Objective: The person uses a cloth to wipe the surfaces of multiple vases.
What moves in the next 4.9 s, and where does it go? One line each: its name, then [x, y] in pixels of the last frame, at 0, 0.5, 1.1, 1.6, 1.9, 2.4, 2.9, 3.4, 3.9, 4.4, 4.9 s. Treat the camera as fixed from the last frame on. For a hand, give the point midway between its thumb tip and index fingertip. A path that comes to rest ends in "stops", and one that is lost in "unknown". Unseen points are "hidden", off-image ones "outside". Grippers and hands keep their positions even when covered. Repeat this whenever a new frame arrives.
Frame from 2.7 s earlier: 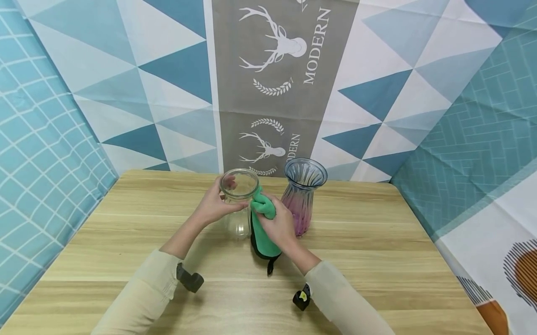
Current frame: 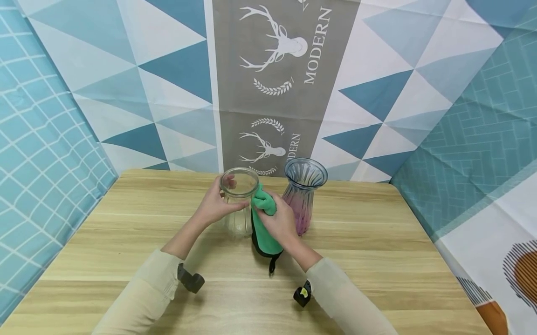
right hand: [253, 199] [253, 207] [254, 202] [252, 202] [253, 206] [253, 207] [253, 211] [252, 212] [252, 202] [250, 204] [252, 209]

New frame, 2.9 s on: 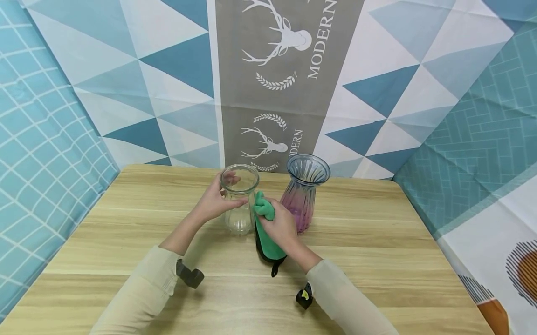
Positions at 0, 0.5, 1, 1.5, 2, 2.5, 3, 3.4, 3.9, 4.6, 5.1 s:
green cleaning cloth: [268, 231] [268, 232] [265, 223] [264, 224] [267, 228] [267, 223] [266, 219] [266, 221] [268, 227] [265, 221] [266, 230]
right hand: [254, 207] [254, 209] [254, 198] [252, 200] [254, 205] [255, 199] [255, 194] [253, 198] [255, 204] [254, 197] [254, 206]

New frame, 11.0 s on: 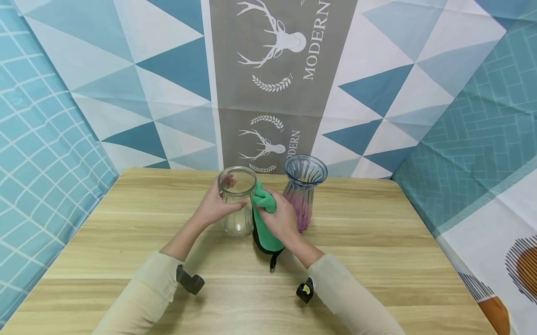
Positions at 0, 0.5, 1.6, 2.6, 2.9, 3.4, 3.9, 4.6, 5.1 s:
right hand: [253, 197] [252, 199] [253, 196] [254, 208] [254, 203] [252, 197] [253, 206] [253, 198] [252, 205]

